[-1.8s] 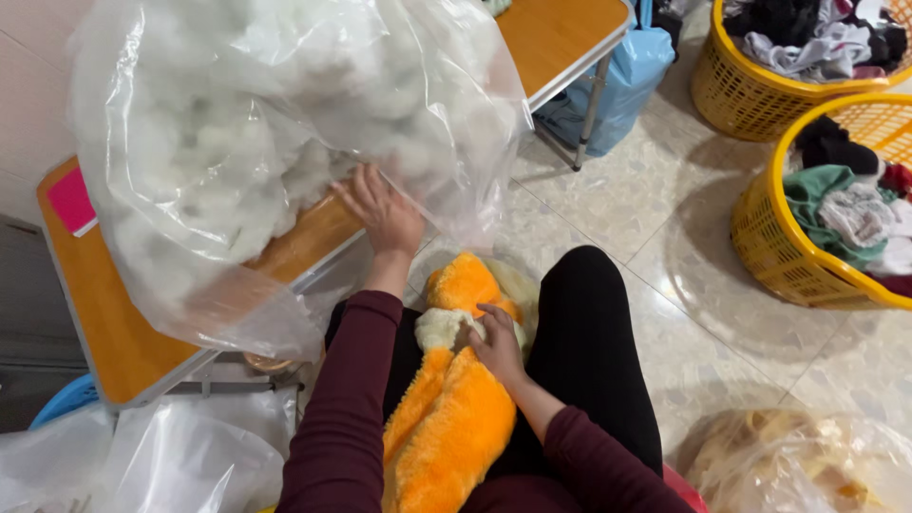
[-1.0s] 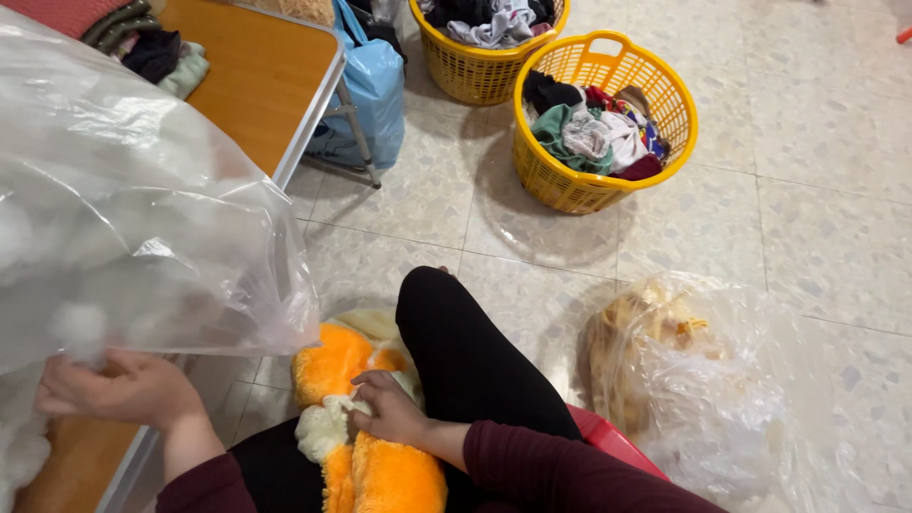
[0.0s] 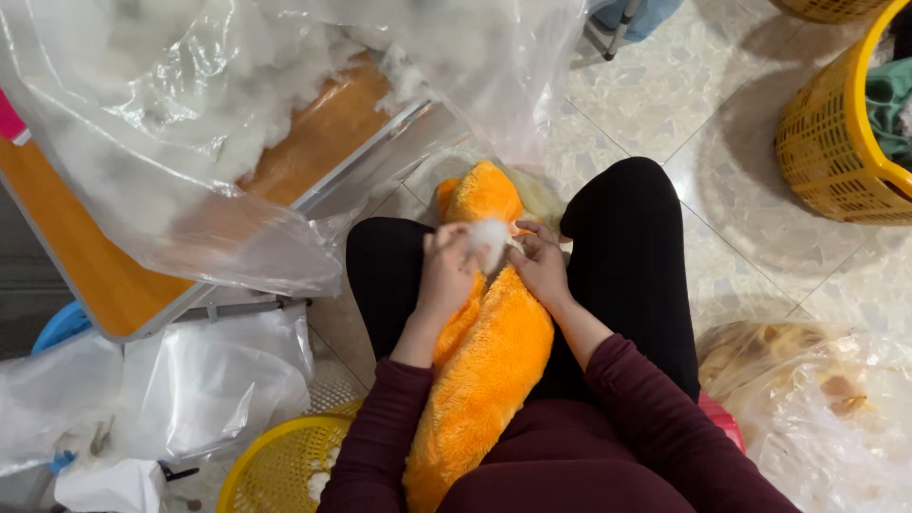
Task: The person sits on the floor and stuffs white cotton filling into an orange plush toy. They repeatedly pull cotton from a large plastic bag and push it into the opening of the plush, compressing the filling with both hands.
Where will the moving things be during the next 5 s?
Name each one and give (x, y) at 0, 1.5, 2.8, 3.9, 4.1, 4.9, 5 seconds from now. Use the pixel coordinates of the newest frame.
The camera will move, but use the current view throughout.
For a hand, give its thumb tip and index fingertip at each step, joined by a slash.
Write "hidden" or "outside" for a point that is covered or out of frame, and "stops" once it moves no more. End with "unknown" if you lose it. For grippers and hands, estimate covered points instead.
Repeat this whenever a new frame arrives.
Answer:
orange plush toy: (482, 325) (491, 318) (501, 310) (496, 308) (498, 311) (495, 304) (496, 303)
left hand: (485, 248)/(476, 237) (479, 240)/(463, 199) (478, 215)/(474, 206) (499, 244)/(487, 210) (498, 257)/(491, 203) (492, 251)/(480, 210) (494, 254)/(477, 211)

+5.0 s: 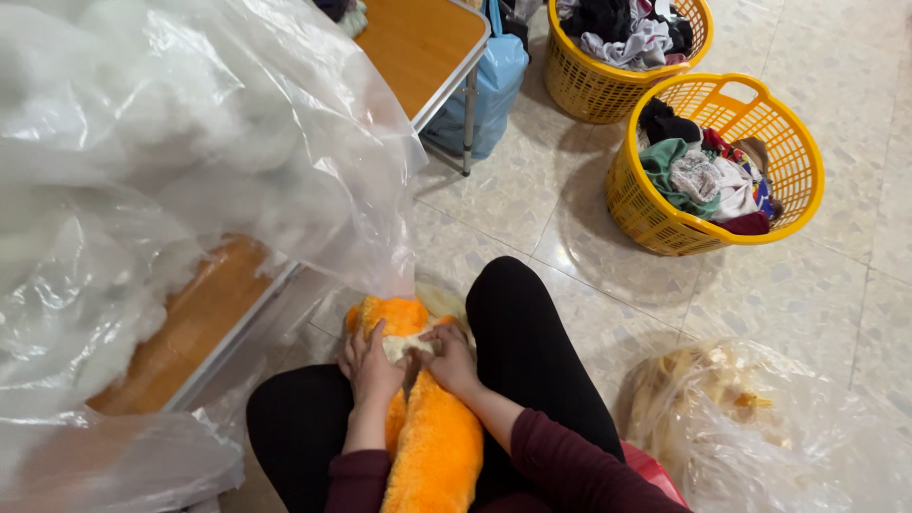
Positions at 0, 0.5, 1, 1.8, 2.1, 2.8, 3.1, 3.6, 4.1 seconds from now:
orange plush toy: (423, 408) (428, 406) (420, 391) (429, 396) (426, 391) (424, 388) (427, 385) (428, 388) (426, 397)
left hand: (408, 357)/(379, 322) (396, 341)/(390, 338) (365, 323)/(364, 321) (396, 332)/(391, 336) (395, 334)/(391, 336) (398, 331)/(394, 333) (393, 335)/(386, 336) (394, 336)/(385, 333) (398, 337)/(384, 325)
right hand: (418, 355)/(426, 342) (416, 379)/(417, 333) (409, 353)/(403, 325) (420, 368)/(415, 343) (416, 368)/(412, 346) (414, 365)/(410, 349) (418, 350)/(414, 339) (416, 354)/(419, 331) (419, 356)/(420, 328)

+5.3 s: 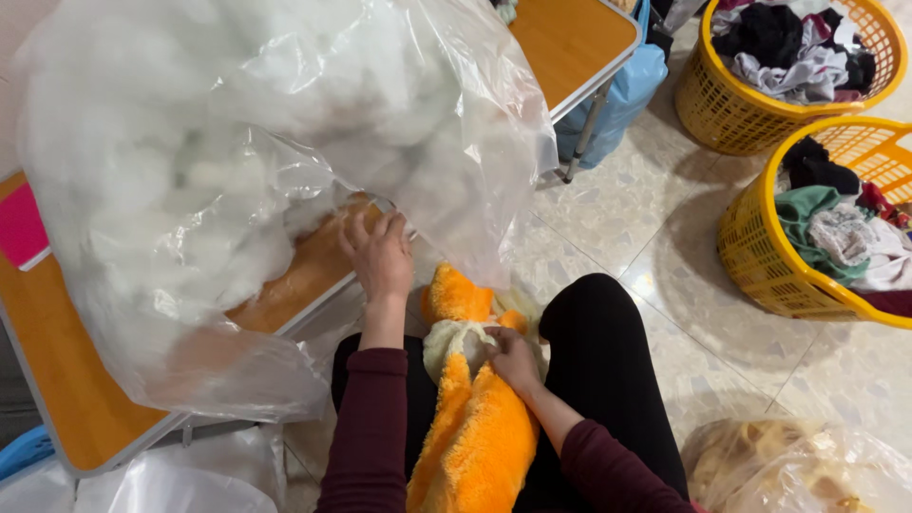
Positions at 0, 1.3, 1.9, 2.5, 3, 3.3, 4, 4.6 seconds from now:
orange plush toy: (473, 392) (473, 394) (481, 414) (482, 418) (484, 404) (494, 403) stops
tuft of white cotton filling: hidden (413, 234) (472, 343) hidden hidden hidden hidden hidden
left hand: (406, 233)/(401, 216) (413, 245)/(406, 229) (470, 368)/(467, 360) (472, 374)/(477, 371) (492, 358)/(453, 314) (474, 359)/(448, 319) (489, 367)/(462, 325) (470, 367)/(462, 326)
right hand: (488, 345)/(488, 330) (487, 340)/(491, 324) (497, 342)/(501, 345) (496, 342)/(500, 343) (491, 353)/(496, 348) (491, 358)/(498, 356) (492, 371)/(494, 340) (497, 368)/(495, 340)

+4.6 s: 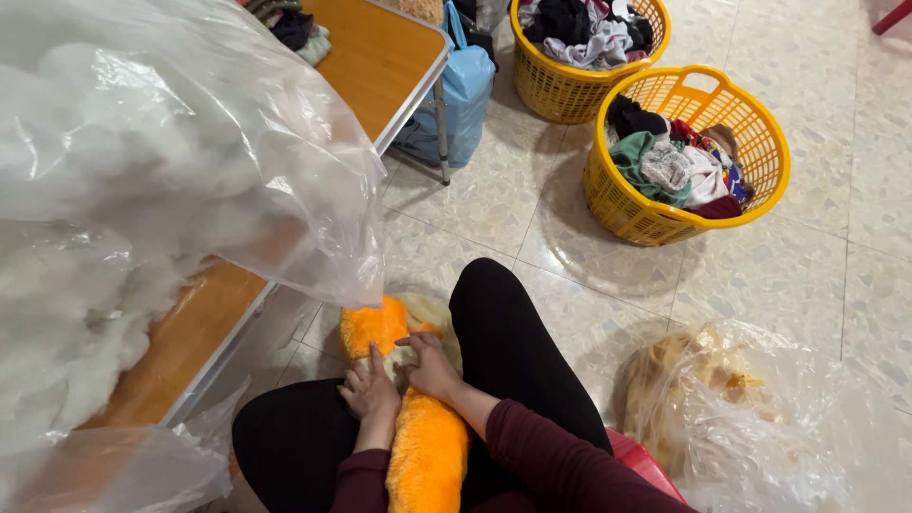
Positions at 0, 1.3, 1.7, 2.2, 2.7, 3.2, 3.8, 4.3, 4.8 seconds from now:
left hand: (389, 379)/(369, 342) (403, 366)/(354, 338) (397, 367)/(355, 331) (371, 359)/(344, 331) (356, 343)/(340, 334) (363, 361)/(337, 335) (381, 366)/(344, 336) (369, 358)/(355, 341) (364, 337)/(358, 320)
right hand: (407, 369)/(398, 344) (411, 361)/(402, 331) (399, 360)/(399, 332) (406, 347)/(414, 338) (390, 351)/(398, 338) (394, 358)/(398, 352) (395, 353)/(400, 334) stops

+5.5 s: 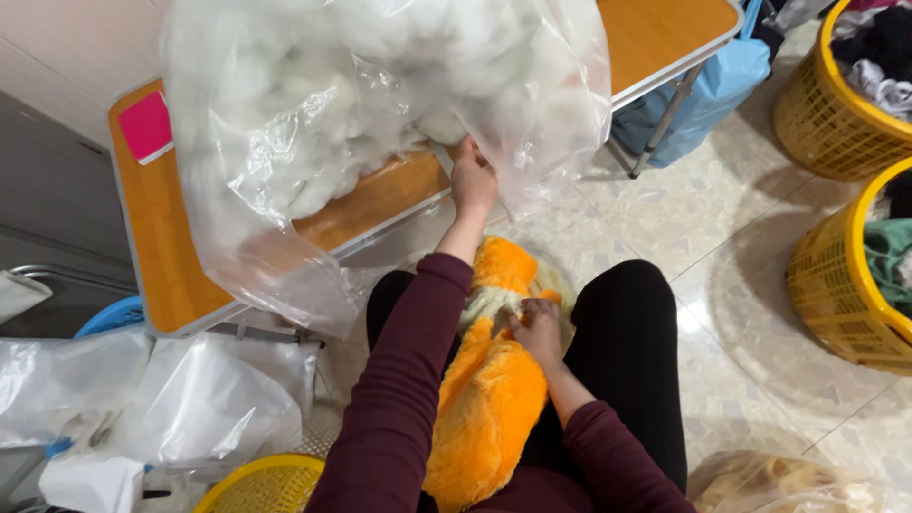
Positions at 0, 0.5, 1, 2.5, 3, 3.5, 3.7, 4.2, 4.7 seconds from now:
orange plush toy: (492, 368) (491, 364) (491, 374) (508, 359) (501, 357) (497, 364) (507, 329) (499, 302) (502, 294)
tuft of white cotton filling: (446, 130) (443, 131) (442, 207) hidden hidden hidden hidden hidden hidden
left hand: (493, 154)/(485, 138) (480, 151)/(481, 138) (440, 228)/(431, 232) (476, 280)/(472, 260) (515, 306)/(492, 303) (495, 438)/(499, 379) (530, 396)/(537, 353) (501, 312)/(483, 312) (480, 285)/(474, 273)
right hand: (512, 318)/(522, 307) (513, 318)/(521, 309) (516, 313)/(526, 307) (507, 321)/(512, 318) (523, 303)/(526, 300) (515, 286)/(513, 292) (522, 240)/(521, 248) (526, 289)/(524, 296) (532, 295)/(540, 287)

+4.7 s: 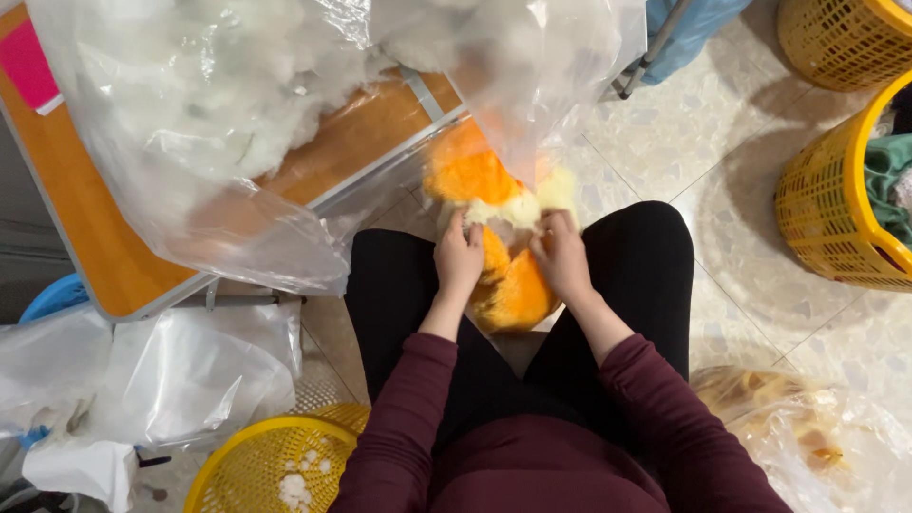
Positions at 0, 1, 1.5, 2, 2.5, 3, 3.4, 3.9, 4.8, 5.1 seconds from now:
left hand: (477, 227)/(469, 214) (465, 215)/(461, 210) (485, 250)/(463, 216) (500, 244)/(474, 201) (478, 237)/(469, 203) (490, 251)/(481, 204) (488, 247)/(474, 197) (478, 247)/(461, 194) (485, 242)/(463, 196) (497, 183)/(466, 152)
right hand: (534, 237)/(543, 227) (520, 266)/(502, 251) (534, 254)/(521, 224) (528, 263)/(514, 219) (538, 250)/(529, 240) (541, 254)/(528, 224) (537, 253)/(525, 222) (541, 248)/(530, 226) (530, 244)/(522, 212) (526, 247)/(513, 213)

